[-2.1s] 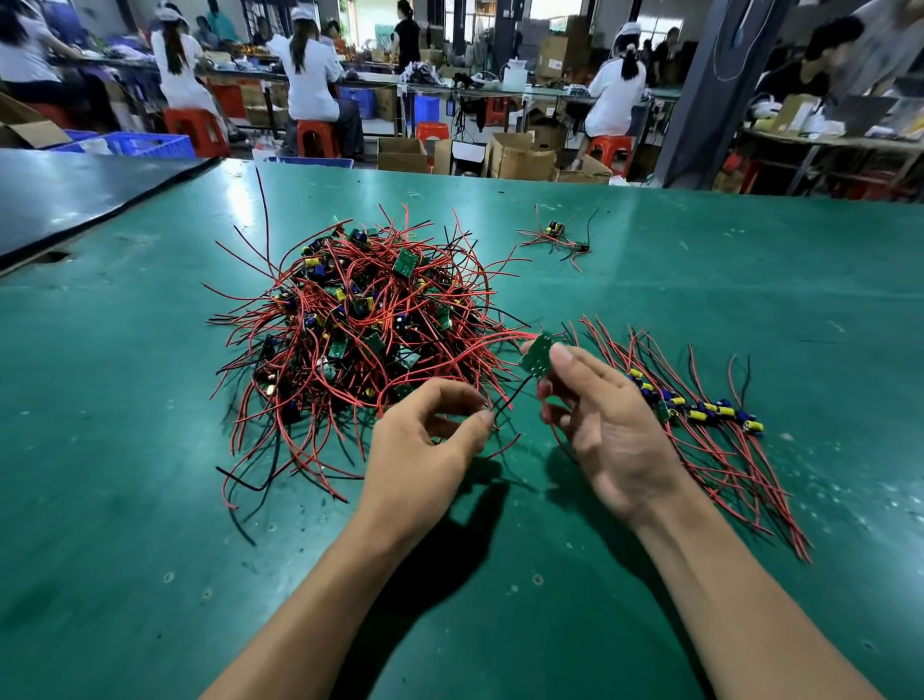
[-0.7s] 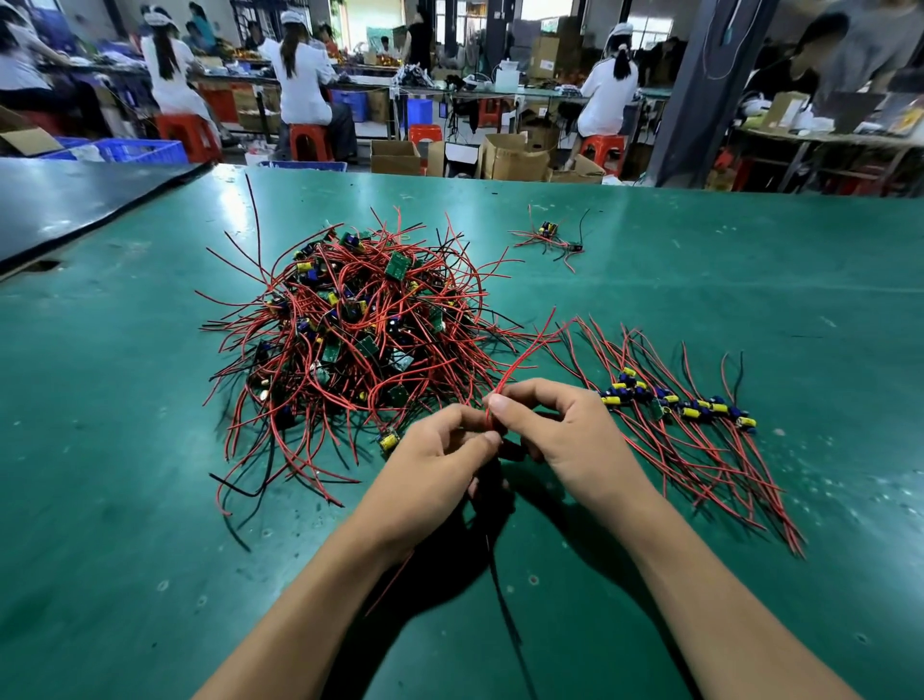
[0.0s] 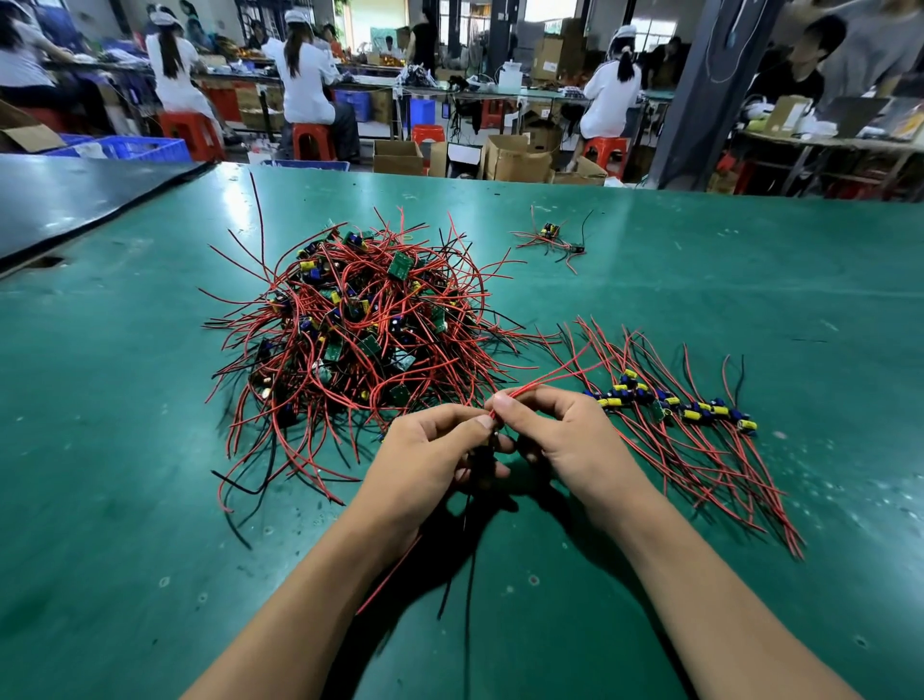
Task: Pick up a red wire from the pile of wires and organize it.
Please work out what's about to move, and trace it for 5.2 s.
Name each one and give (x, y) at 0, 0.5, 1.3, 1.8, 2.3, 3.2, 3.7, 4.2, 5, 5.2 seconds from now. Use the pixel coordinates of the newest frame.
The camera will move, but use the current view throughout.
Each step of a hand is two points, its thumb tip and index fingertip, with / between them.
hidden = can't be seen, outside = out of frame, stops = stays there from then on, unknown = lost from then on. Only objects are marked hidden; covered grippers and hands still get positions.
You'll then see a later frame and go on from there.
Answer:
small circuit board with red wires: (482, 456) (481, 467) (482, 474) (487, 478) (491, 494) (449, 382) (484, 370) (495, 421) (491, 468) (488, 470)
left hand: (489, 424)/(506, 431) (492, 433)/(506, 451) (491, 425)/(505, 445) (506, 442)/(509, 469) (515, 455)/(516, 482) (436, 363)/(443, 362) (479, 409)/(475, 368) (488, 415)/(491, 410) (497, 440)/(497, 455) (499, 442)/(487, 461)
right hand: (493, 397)/(490, 416) (486, 409)/(477, 430) (502, 385)/(482, 404) (521, 372)/(511, 392) (562, 361)/(557, 382) (455, 442)/(468, 416) (510, 371)/(498, 403) (496, 393)/(490, 404) (482, 407)/(470, 425) (489, 395)/(478, 420)

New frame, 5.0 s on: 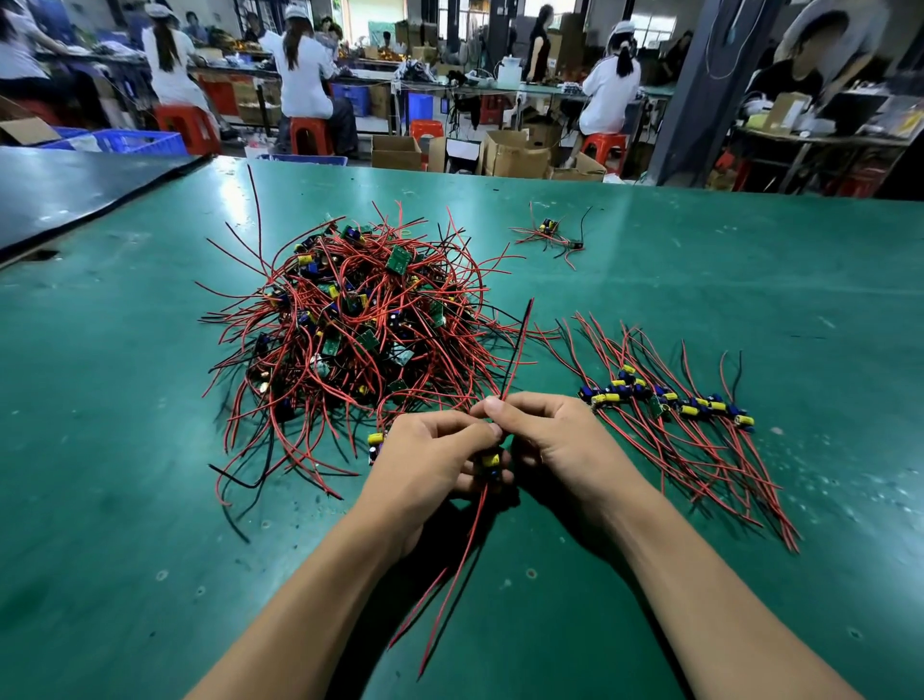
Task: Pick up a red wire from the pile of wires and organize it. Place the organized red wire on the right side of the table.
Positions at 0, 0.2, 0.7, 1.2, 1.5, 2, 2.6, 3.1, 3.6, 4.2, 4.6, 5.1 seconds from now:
small circuit board with red wires: (491, 462) (488, 464) (485, 468) (488, 474) (492, 486) (483, 468) (496, 463) (495, 422) (589, 399) stops
small circuit board with red wires: (375, 446) (375, 446) (375, 446) (375, 446) (375, 446) (375, 446) (375, 446) (375, 446) (399, 441) (425, 435) (445, 399) (488, 410)
left hand: (497, 434)/(496, 449) (499, 436)/(487, 455) (501, 439)/(500, 456) (513, 441)/(504, 462) (521, 456)/(511, 476) (504, 437)/(503, 454) (500, 408)/(513, 440) (440, 368)/(508, 401) (423, 418)/(422, 409) (442, 429)/(444, 415) (468, 398)/(461, 384) (500, 425)/(477, 394)
right hand: (482, 401)/(470, 419) (489, 389)/(478, 414) (489, 383)/(476, 409) (527, 359)/(515, 396) (555, 354)/(556, 392) (502, 379)/(489, 408) (597, 356)/(561, 376) (473, 427)/(494, 405) (548, 393)/(557, 369) (521, 411)/(522, 399) (507, 409)/(494, 395) (487, 407)/(475, 401)

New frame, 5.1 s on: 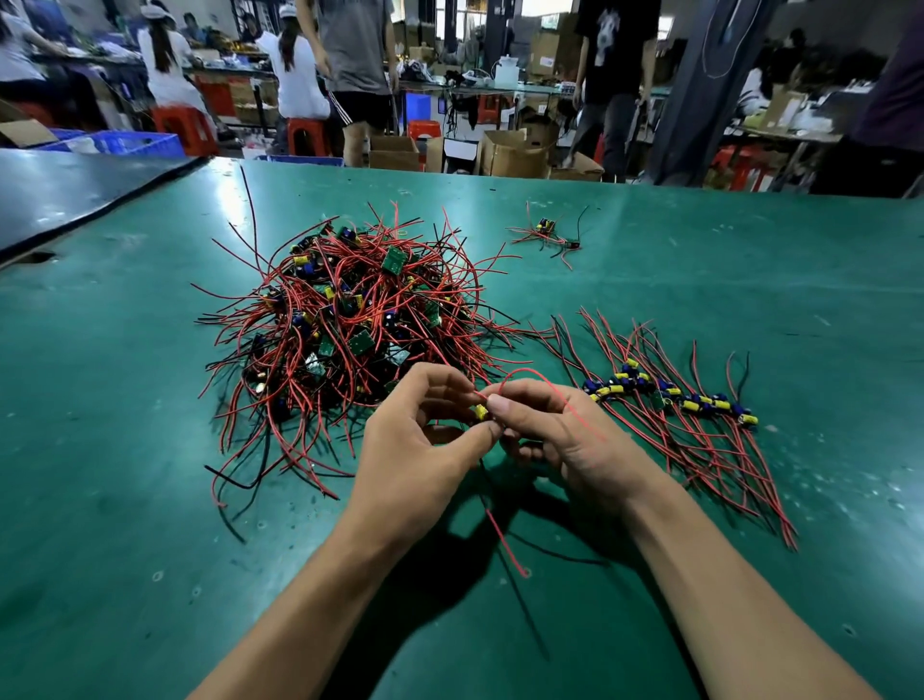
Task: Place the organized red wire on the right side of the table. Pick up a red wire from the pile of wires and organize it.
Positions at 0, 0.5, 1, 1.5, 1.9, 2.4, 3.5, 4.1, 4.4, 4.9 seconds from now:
small circuit board with red wires: (482, 411) (496, 418) (503, 441) (494, 470) (476, 469) (476, 472) (460, 469) (474, 478) (478, 475) (470, 471)
left hand: (496, 425)/(473, 395) (518, 444)/(479, 408) (519, 474)/(518, 431) (512, 441)/(518, 443) (480, 433)/(496, 437) (494, 439)/(501, 449) (485, 426)/(501, 432) (497, 434)/(506, 453) (500, 428)/(515, 441) (496, 420)/(492, 445)
right hand: (483, 408)/(472, 402) (497, 414)/(495, 399) (512, 398)/(515, 386) (494, 408)/(507, 402) (469, 415)/(464, 446) (497, 383)/(478, 404) (477, 422)/(482, 407) (523, 370)/(524, 383) (516, 368)/(504, 397) (486, 392)/(481, 413)

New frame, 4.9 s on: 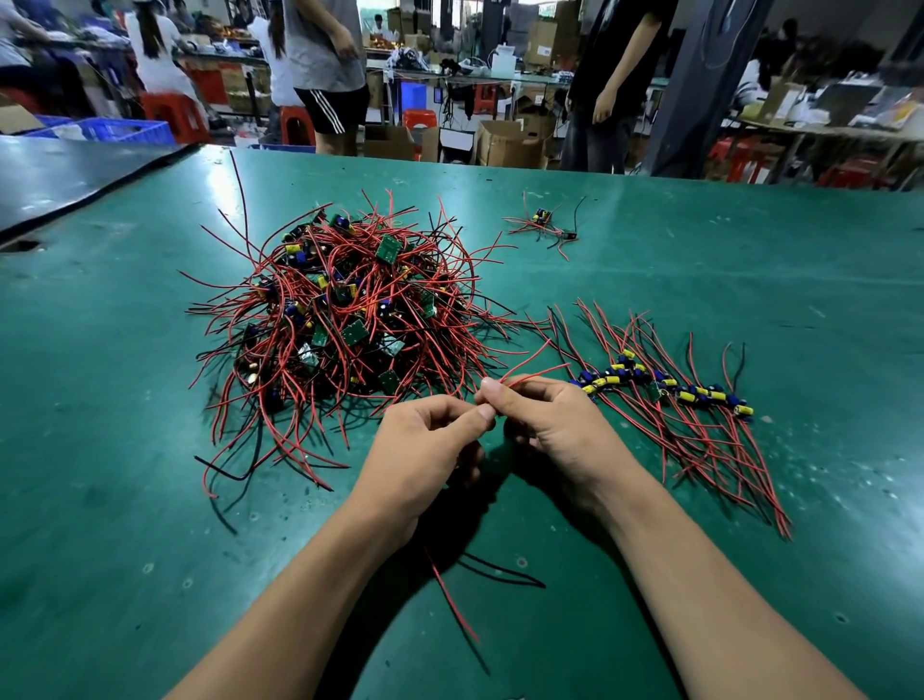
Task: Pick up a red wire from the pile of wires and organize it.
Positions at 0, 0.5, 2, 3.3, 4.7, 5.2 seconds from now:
small circuit board with red wires: (462, 459) (450, 456) (457, 471) (478, 357) (469, 458) (461, 451)
left hand: (489, 409)/(485, 434) (476, 403)/(485, 418) (498, 425)/(505, 440) (458, 405)/(469, 357) (488, 426)/(502, 442) (476, 410)/(491, 436)
right hand: (479, 381)/(474, 402) (473, 383)/(473, 396) (527, 348)/(515, 378) (493, 356)/(506, 387) (463, 401)/(469, 402) (471, 394)/(469, 398)

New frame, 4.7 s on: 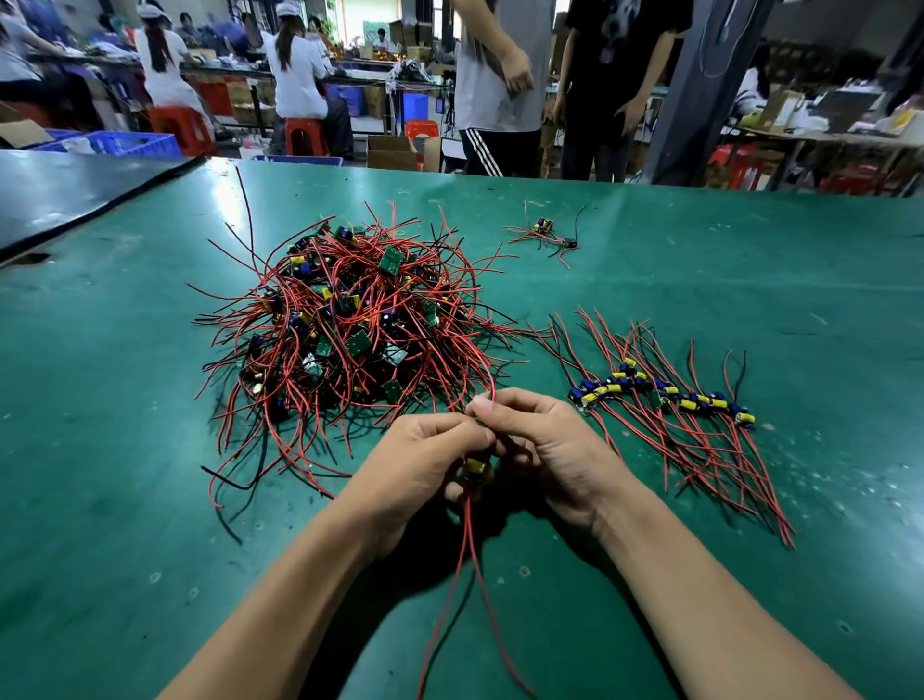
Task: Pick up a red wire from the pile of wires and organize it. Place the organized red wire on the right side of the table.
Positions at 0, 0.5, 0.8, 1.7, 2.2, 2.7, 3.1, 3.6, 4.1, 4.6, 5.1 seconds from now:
small circuit board with red wires: (474, 468) (465, 461) (481, 468) (475, 478) (475, 477) (470, 474) (476, 494) (488, 442) (556, 386) (573, 391) (590, 396)
left hand: (492, 435)/(505, 452) (480, 419)/(495, 446) (499, 431)/(507, 462) (497, 440)/(493, 475) (497, 437)/(502, 463) (495, 432)/(494, 469) (509, 453)/(505, 488) (436, 364)/(505, 411) (443, 371)/(489, 398) (430, 404)/(409, 379) (476, 407)/(476, 431)
right hand: (467, 411)/(473, 412) (475, 404)/(473, 407) (511, 365)/(519, 390) (516, 374)/(512, 401) (554, 358)/(538, 380) (509, 373)/(498, 396) (558, 355)/(555, 380) (541, 341)/(523, 382) (543, 387)/(553, 368) (506, 415)/(514, 396) (500, 411)/(500, 392)

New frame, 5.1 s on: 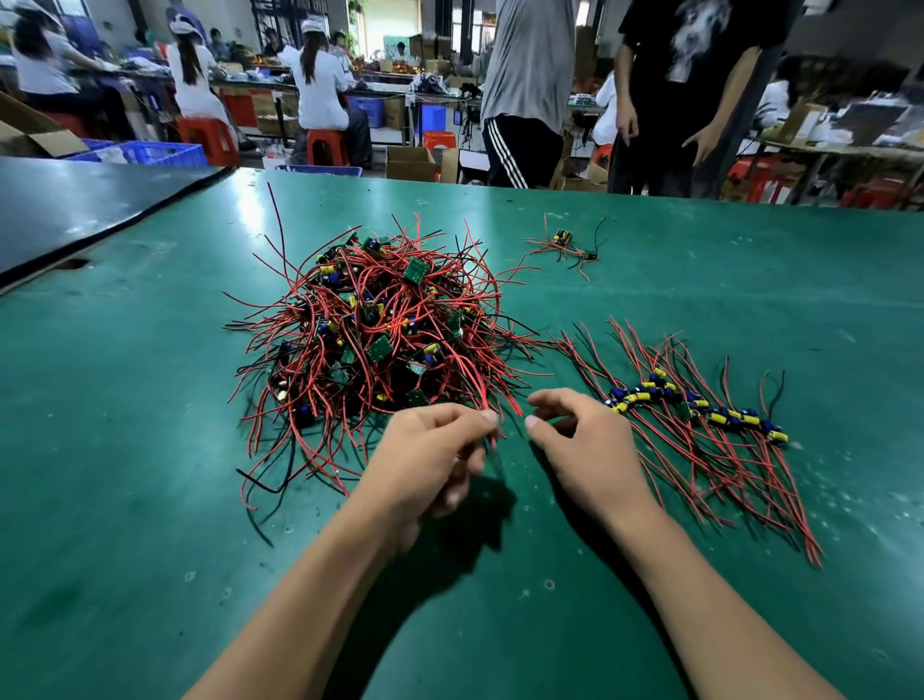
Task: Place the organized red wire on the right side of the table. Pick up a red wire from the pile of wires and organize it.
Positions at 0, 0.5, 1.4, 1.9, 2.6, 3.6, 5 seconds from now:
small circuit board with red wires: (432, 355) (559, 397) (550, 422) (535, 449) (522, 480) (499, 469) (499, 477)
left hand: (502, 416)/(502, 440) (557, 458)/(554, 475) (546, 470)/(528, 448) (537, 449)/(542, 442) (524, 462)/(540, 468) (514, 438)/(519, 451) (525, 450)/(531, 460)
right hand: (523, 420)/(523, 401) (524, 372)/(509, 379) (541, 365)/(539, 413) (508, 398)/(492, 417) (514, 423)/(502, 436) (504, 421)/(494, 423) (545, 378)/(533, 397)

